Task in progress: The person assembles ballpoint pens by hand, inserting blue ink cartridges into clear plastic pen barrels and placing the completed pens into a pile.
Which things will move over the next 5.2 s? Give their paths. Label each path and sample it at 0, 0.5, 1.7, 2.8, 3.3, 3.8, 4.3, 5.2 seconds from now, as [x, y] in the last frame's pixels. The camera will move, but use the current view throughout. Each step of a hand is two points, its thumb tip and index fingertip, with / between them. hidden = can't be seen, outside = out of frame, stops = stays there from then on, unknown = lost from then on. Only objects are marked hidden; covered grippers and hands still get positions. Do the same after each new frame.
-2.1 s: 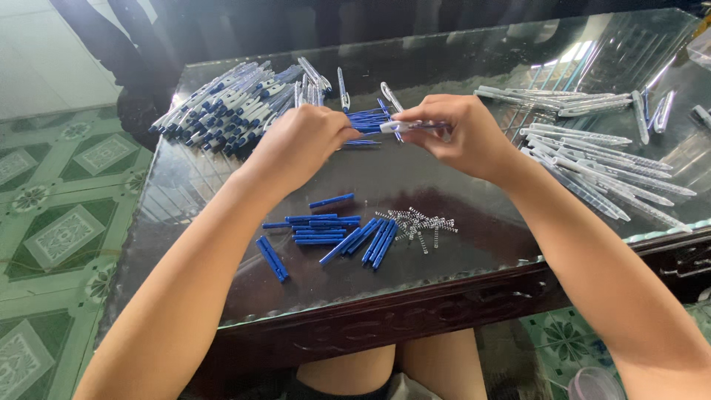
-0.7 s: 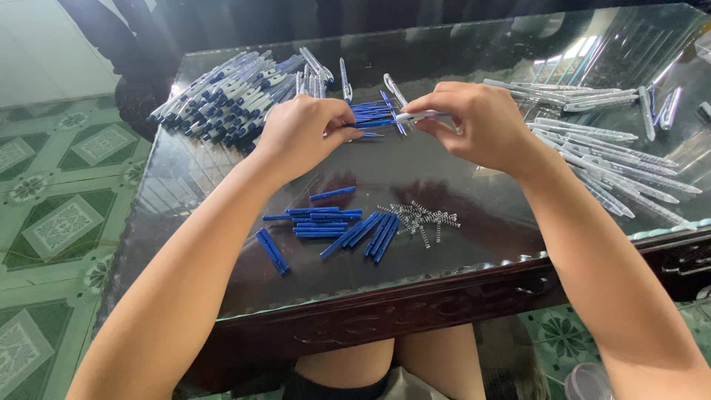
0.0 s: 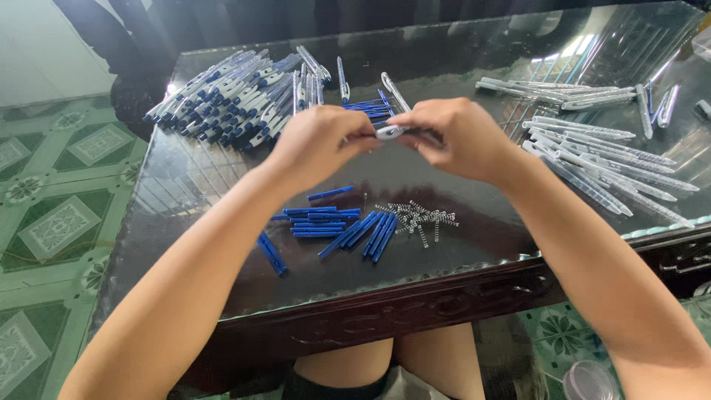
clear pen barrel: [409, 132] [407, 128] [342, 60] hidden hidden hidden hidden hidden
clear pen barrel: hidden hidden hidden [478, 112] [440, 97] [436, 155] stops
small metal spring: hidden hidden hidden hidden hidden hidden [420, 205] [395, 156]
left hand: [373, 144]/[370, 138] [367, 134]/[357, 135] [295, 83]/[289, 97] [352, 148]/[354, 140] [353, 150]/[352, 133] [410, 205]/[414, 188] [417, 208]/[422, 200] [382, 159]/[387, 156]
right hand: [401, 142]/[392, 129] [401, 134]/[395, 120] [433, 112]/[437, 74] [486, 117]/[488, 109] [447, 89]/[441, 101] [428, 153]/[436, 162] [428, 153]/[437, 161] [423, 148]/[430, 159]

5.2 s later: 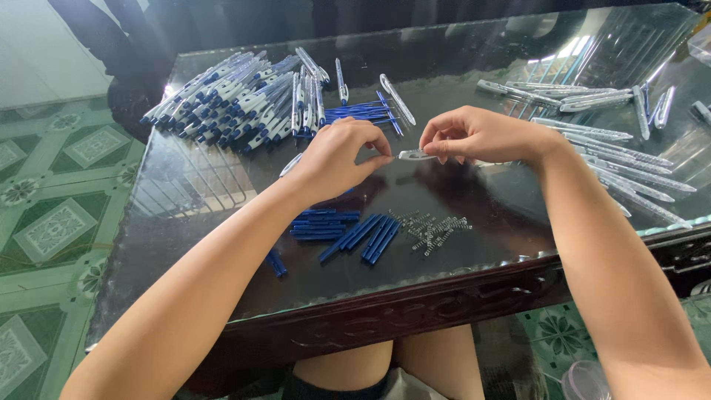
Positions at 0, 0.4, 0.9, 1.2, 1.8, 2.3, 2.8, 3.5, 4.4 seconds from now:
clear pen barrel: [431, 154] [422, 145] [419, 134] [420, 121] [433, 128] [437, 131] [437, 126] [422, 142] [423, 154]
blue plastic plunger tube: [331, 195] [331, 195] [331, 195] [331, 195] [331, 195] [331, 195] [331, 195] [331, 195] [356, 164]
thin blue ink cartridge: hidden hidden hidden hidden hidden [370, 129] [373, 127] [368, 140] [387, 161]
left hand: [382, 161]/[387, 158] [386, 148]/[386, 145] [379, 135]/[390, 125] [345, 143]/[338, 132] [341, 133]/[335, 134] [349, 128]/[337, 138] [354, 114]/[339, 125] [377, 148]/[358, 133] [354, 167]/[353, 165]
right hand: [423, 150]/[430, 161] [412, 149]/[409, 145] [408, 139]/[405, 137] [422, 120]/[408, 122] [434, 127]/[425, 129] [442, 135]/[435, 133] [442, 132]/[432, 126] [398, 151]/[380, 145] [399, 169]/[381, 164]

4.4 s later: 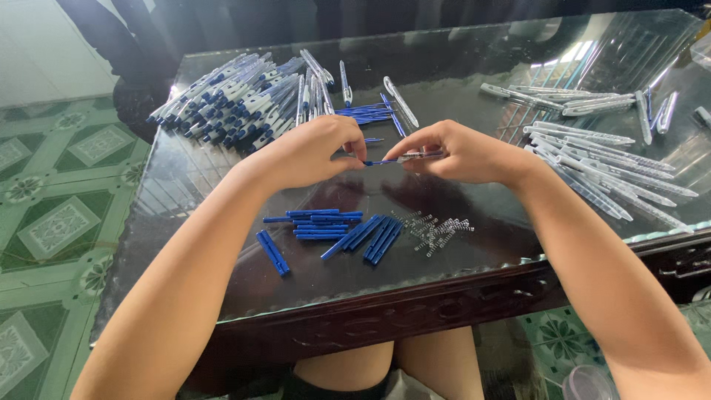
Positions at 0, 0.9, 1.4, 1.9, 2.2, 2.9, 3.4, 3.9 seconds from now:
clear pen barrel: [424, 154] [420, 140] [422, 131] [412, 137] [410, 140] [295, 67] hidden hidden
blue plastic plunger tube: [358, 163] [370, 143] [366, 137] [373, 139] [372, 142] hidden hidden hidden
left hand: [356, 167]/[355, 165] [373, 144]/[363, 140] [369, 142]/[387, 123] [372, 146]/[356, 140] [378, 149]/[360, 144] [270, 70]/[245, 92] [269, 112]/[221, 125] [353, 162]/[333, 155]
right hand: [401, 169]/[383, 164] [402, 151]/[392, 145] [404, 144]/[399, 129] [399, 145]/[389, 132] [398, 149]/[389, 136] [464, 98]/[472, 68] [514, 123]/[533, 124] [524, 123]/[524, 123]

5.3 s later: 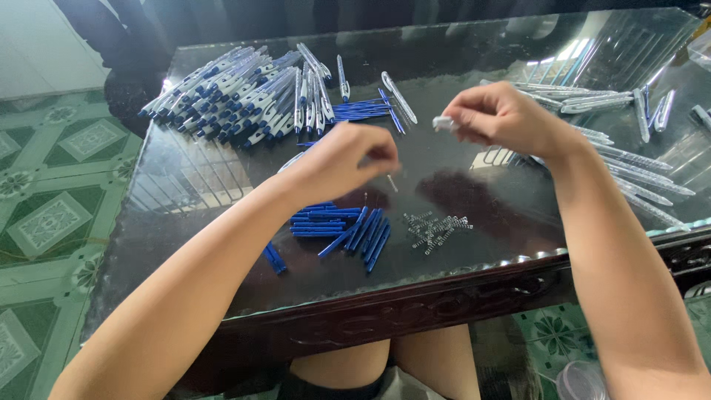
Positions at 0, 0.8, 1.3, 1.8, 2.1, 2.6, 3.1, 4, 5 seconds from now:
clear pen barrel: [453, 122] [433, 144] [432, 125] [437, 120] [441, 117] [440, 125] [448, 121] [446, 126] [451, 119]
small metal spring: [397, 168] [406, 140] hidden hidden hidden hidden hidden hidden hidden
thin blue ink cartridge: [356, 139] [356, 139] [356, 139] [356, 139] [365, 139] [381, 139] [391, 156] [387, 159] [389, 151]
blue plastic plunger tube: hidden hidden hidden hidden hidden [310, 205] [310, 205] [332, 178] [341, 169]
left hand: [391, 171]/[393, 169] [398, 137]/[399, 138] [387, 124]/[384, 127] [345, 144]/[340, 142] [365, 129]/[359, 126] [375, 142]/[366, 140] [324, 213]/[324, 194] [342, 189]/[339, 178] [340, 177]/[342, 171]
right hand: [449, 116]/[446, 137] [425, 127]/[426, 155] [429, 104]/[422, 135] [445, 86]/[453, 120] [414, 134]/[416, 117] [408, 141]/[401, 132] [426, 134]/[426, 146] [416, 138]/[424, 152] [422, 130]/[429, 144]

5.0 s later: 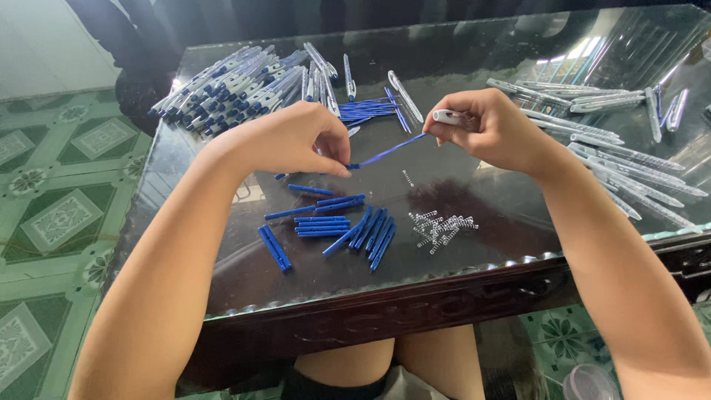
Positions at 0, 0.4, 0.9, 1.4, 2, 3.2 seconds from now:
clear pen barrel: [455, 118] [460, 113] [456, 114] [451, 122] [417, 129] [418, 125]
thin blue ink cartridge: [392, 150] [395, 134] [396, 136] [394, 131] hidden hidden
blue plastic plunger tube: [344, 168] [351, 149] [354, 147] [349, 141] [361, 129] [381, 124]
left hand: [344, 176]/[346, 169] [351, 157]/[371, 141] [356, 155]/[373, 141] [348, 149]/[365, 137] [378, 138]/[392, 110] [380, 126]/[372, 130]
right hand: [426, 129]/[433, 143] [429, 126]/[426, 128] [428, 130]/[426, 132] [424, 135]/[422, 134] [404, 139]/[396, 124] [410, 130]/[406, 111]

